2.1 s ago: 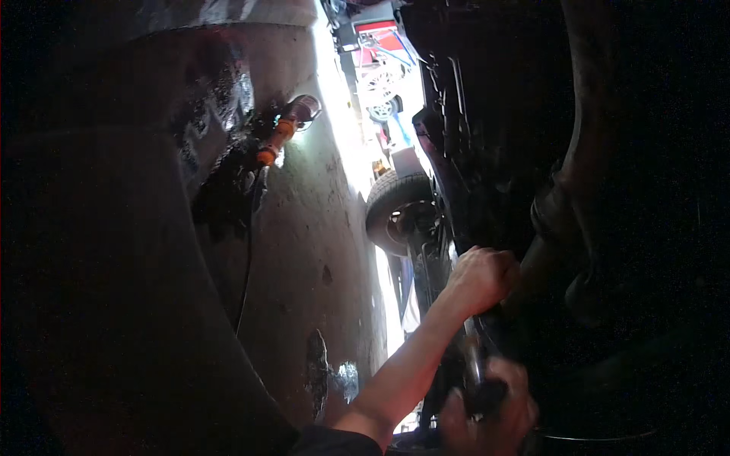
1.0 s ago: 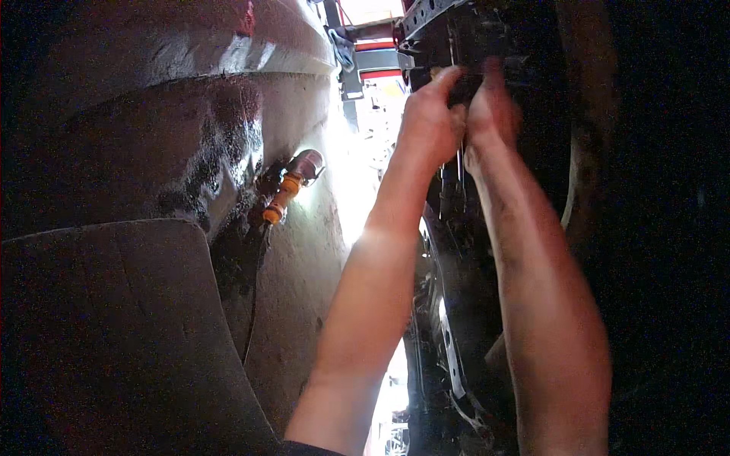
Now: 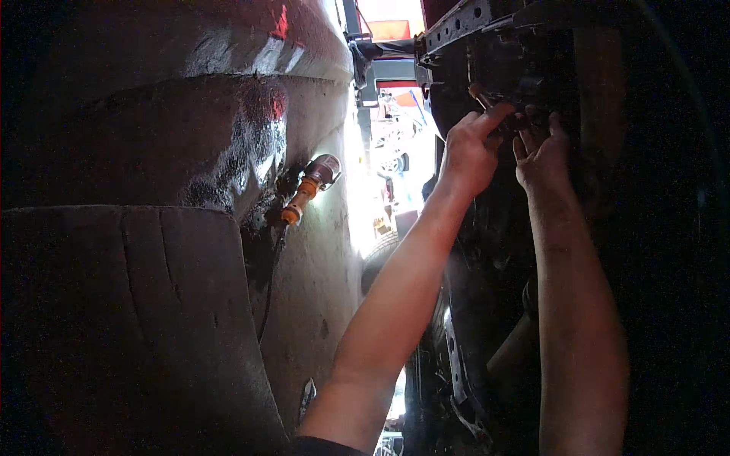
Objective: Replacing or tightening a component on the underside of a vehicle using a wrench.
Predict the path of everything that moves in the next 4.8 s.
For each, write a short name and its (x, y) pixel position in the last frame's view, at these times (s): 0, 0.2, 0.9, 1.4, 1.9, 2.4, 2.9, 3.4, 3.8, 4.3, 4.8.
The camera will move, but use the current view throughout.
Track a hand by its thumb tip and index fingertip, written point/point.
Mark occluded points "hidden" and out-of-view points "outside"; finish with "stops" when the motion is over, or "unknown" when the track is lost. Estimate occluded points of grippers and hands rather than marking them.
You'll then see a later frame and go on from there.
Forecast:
black cylindrical fuel filter with metal tube and orange tip: (519, 119) (523, 119) (520, 120) (518, 125) (513, 127) (520, 133) (519, 131) (521, 129) (526, 131) (522, 127) (522, 134)
left hand: (499, 140)/(508, 110) (502, 136)/(519, 111) (509, 134)/(518, 110) (502, 143)/(513, 114) (502, 140)/(505, 119) (503, 126)/(508, 142) (508, 118)/(509, 135) (515, 124)/(513, 136) (518, 131)/(508, 126) (520, 140)/(505, 129) (523, 148)/(502, 139)
right hand: (556, 116)/(534, 110) (553, 114)/(534, 114) (546, 109)/(529, 111) (553, 118)/(539, 120) (552, 115)/(539, 119) (545, 117)/(521, 119) (541, 120)/(526, 120) (544, 125)/(527, 121) stops

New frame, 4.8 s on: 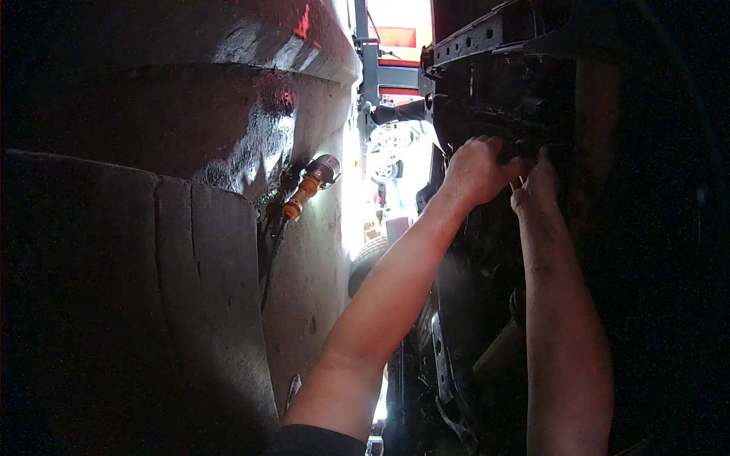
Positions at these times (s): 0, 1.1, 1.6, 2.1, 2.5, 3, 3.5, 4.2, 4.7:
black cylindrical fuel filter with metal tube and orange tip: (520, 150) (516, 150) (526, 151) (533, 159) (534, 147) (540, 154) (525, 162) (523, 147) (527, 147)
left hand: (520, 163)/(501, 153) (512, 159)/(497, 151) (520, 145)/(515, 144) (523, 156)/(522, 165) (533, 149)/(524, 136) (535, 155)/(523, 148) (539, 139)/(530, 143) (525, 157)/(522, 134) (488, 138)/(509, 153)
right hand: (544, 146)/(530, 141) (538, 141)/(526, 134) (547, 145)/(528, 139) (545, 150)/(531, 146) (549, 146)/(527, 135) (547, 142)/(528, 138) (530, 175)/(523, 161) (513, 124)/(518, 119) (542, 125)/(528, 124)

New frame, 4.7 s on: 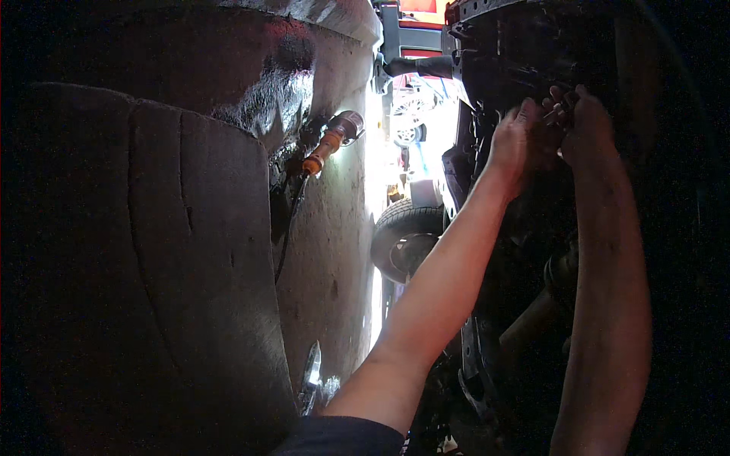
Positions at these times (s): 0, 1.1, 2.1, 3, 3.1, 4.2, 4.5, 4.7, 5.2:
black cylindrical fuel filter with metal tube and orange tip: (563, 112) (577, 120) (564, 118) (551, 119) (552, 119) (567, 130) (549, 120) (581, 129) (559, 134)
left hand: (525, 95)/(547, 113) (555, 156)/(561, 153) (534, 131)/(537, 133) (519, 161)/(526, 150) (523, 152)/(529, 138) (527, 151)/(529, 138) (517, 150)/(521, 147) (539, 158)/(541, 155) (534, 171)/(538, 163)
right hand: (578, 90)/(564, 88) (590, 101)/(583, 103) (576, 93)/(567, 94) (570, 97)/(562, 100) (571, 100)/(562, 103) (583, 105)/(574, 107) (557, 94)/(549, 97) (576, 108)/(571, 110) (575, 108)/(568, 109)

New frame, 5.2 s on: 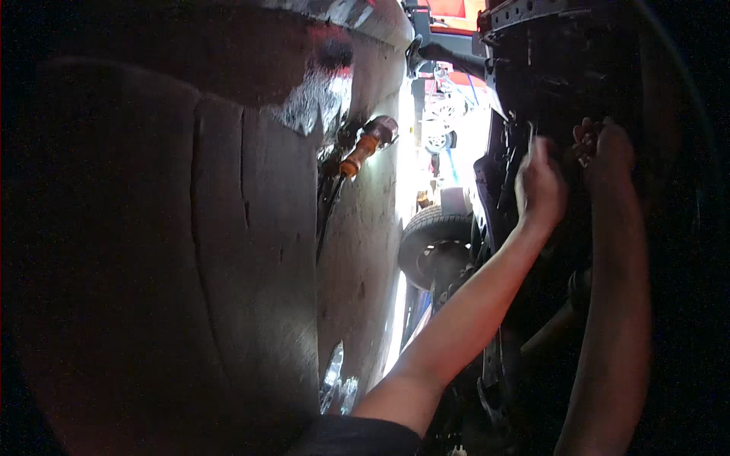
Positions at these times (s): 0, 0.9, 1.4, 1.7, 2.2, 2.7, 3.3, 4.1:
black cylindrical fuel filter with metal tube and orange tip: (589, 142) (595, 148) (600, 154) (590, 153) (585, 148) (584, 143) (621, 152) (581, 138)
left hand: (564, 181)/(567, 172) (558, 161)/(560, 155) (575, 178)/(580, 180) (560, 186)/(567, 180) (560, 176)/(564, 172) (544, 178)/(551, 158) (581, 186)/(587, 165) (565, 150)/(564, 163)
right hand: (604, 117)/(598, 118) (613, 123)/(603, 126) (609, 132)/(608, 135) (609, 124)/(600, 127) (600, 120)/(594, 123) (596, 115)/(585, 118) (625, 146)/(622, 148) (602, 118)/(591, 121)

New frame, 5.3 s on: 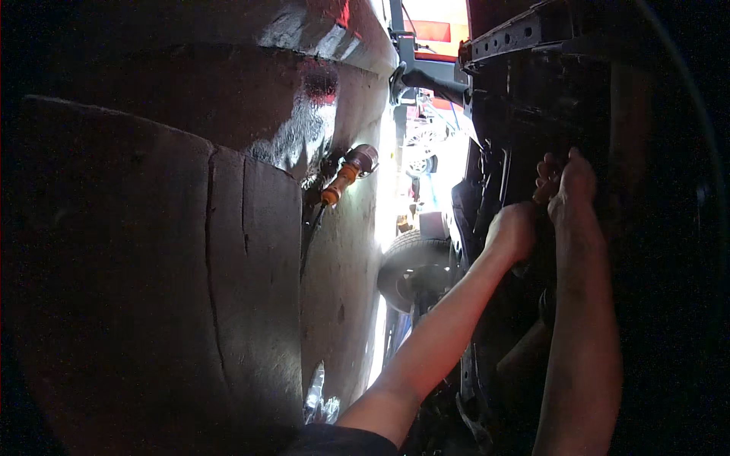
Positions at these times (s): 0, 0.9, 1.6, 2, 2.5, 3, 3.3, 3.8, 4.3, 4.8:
black cylindrical fuel filter with metal tube and orange tip: (555, 174) (566, 181) (563, 180) (538, 175) (564, 168) (550, 165) (555, 170) (548, 168) (556, 166) (560, 175)
left hand: (540, 225)/(544, 214) (538, 212)/(545, 207) (534, 218)/(541, 202) (520, 216)/(522, 193) (535, 207)/(539, 201) (528, 197)/(533, 194) (532, 191)/(535, 193) (526, 192)/(528, 190) (529, 186)/(532, 190) (548, 201)/(549, 199)
right hand: (574, 175)/(565, 179) (585, 156)/(574, 160) (575, 147)/(563, 154) (558, 148)/(553, 150) (566, 130)/(562, 135) (563, 137)/(561, 145) (566, 141)/(562, 137) (553, 136)/(550, 141) (559, 134)/(554, 139) (586, 155)/(585, 157)

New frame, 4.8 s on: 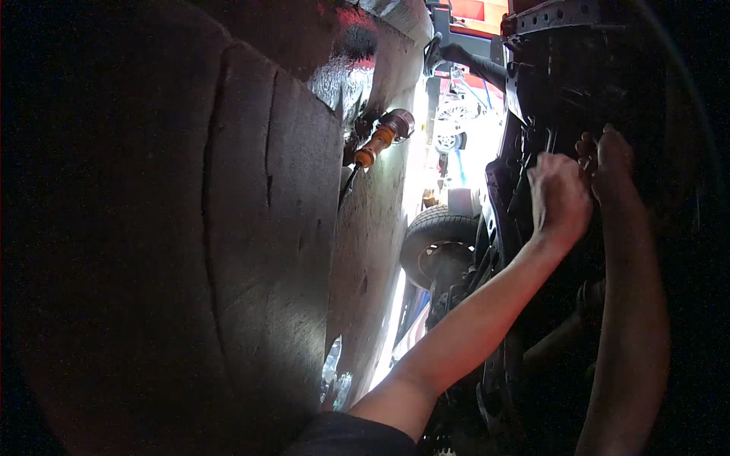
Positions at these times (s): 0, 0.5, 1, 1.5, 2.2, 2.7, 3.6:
black cylindrical fuel filter with metal tube and orange tip: (593, 156) (601, 151) (619, 158) (587, 147) (595, 147) (600, 148) (602, 144)
left hand: (587, 181)/(587, 178) (579, 179)/(583, 181) (573, 168)/(578, 168) (572, 164)/(578, 173) (558, 158)/(564, 164) (572, 167)/(579, 165) (587, 153)/(590, 170)
right hand: (621, 140)/(619, 141) (607, 119)/(600, 125) (619, 139)/(615, 139) (616, 134)/(618, 133) (604, 117)/(602, 120) (612, 114)/(605, 118) (611, 117)/(607, 123)

